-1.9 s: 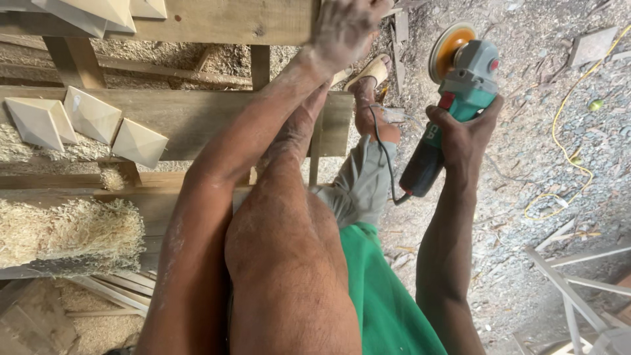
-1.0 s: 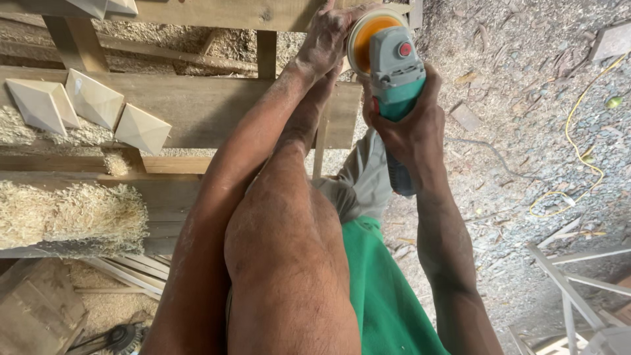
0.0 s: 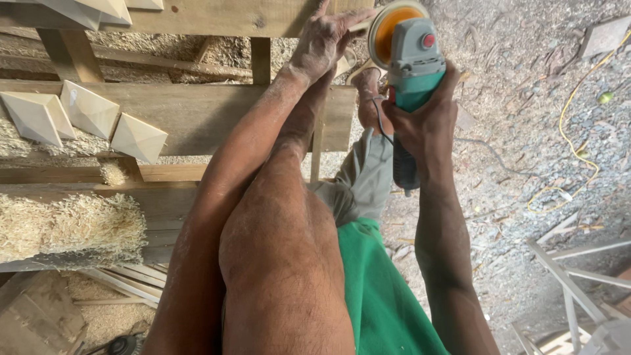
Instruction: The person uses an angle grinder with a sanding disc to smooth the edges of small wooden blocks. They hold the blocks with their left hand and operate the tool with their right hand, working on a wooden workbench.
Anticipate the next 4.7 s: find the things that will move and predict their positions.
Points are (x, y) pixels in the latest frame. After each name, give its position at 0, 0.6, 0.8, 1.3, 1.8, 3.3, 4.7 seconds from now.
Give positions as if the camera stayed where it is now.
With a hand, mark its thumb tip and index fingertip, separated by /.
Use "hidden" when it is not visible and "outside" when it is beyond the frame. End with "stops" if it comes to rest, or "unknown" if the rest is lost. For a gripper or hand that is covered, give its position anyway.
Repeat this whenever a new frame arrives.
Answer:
teal angle grinder with sanding disc: (412, 91) (441, 91) (464, 102) (447, 114) (397, 92) (462, 102) (446, 96)
faceted pale wooden block: (361, 25) (371, 18) (374, 22) (377, 7) hidden (377, 7) (379, 17)
left hand: (356, 30)/(374, 7) (357, 33)/(370, 9) (370, 29)/(377, 5) (376, 17)/outside (364, 23)/(370, 7) (375, 25)/outside (365, 25)/(365, 14)
right hand: (383, 100)/(434, 60) (410, 100)/(461, 68) (435, 106)/(487, 81) (418, 120)/(470, 93) (372, 104)/(421, 63) (437, 105)/(477, 86) (417, 110)/(470, 76)

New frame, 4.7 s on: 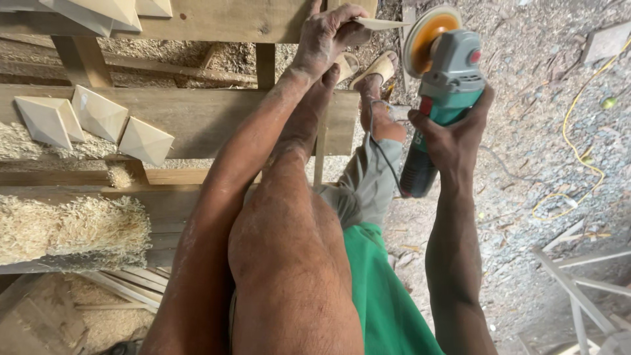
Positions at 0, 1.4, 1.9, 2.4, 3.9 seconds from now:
teal angle grinder with sanding disc: (442, 101) (448, 103) (445, 121) (427, 112) (415, 117)
faceted pale wooden block: (377, 24) (384, 22) outside (243, 1) hidden
left hand: (363, 31)/(363, 21) (364, 31)/(369, 17) (257, 3)/outside (260, 20)/outside (146, 148)/(118, 164)
right hand: (413, 114)/(465, 82) (418, 112)/(469, 81) (427, 124)/(459, 105) (408, 117)/(443, 91) (397, 136)/(412, 115)

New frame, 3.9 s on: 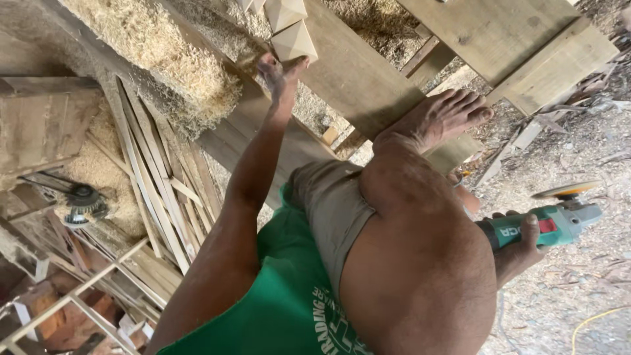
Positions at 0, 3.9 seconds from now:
teal angle grinder with sanding disc: (547, 224) (548, 179)
faceted pale wooden block: (294, 43) (515, 122)
left hand: (303, 64)/(272, 56) (507, 120)/(517, 110)
right hand: (521, 225)/(539, 220) (523, 174)/(567, 179)

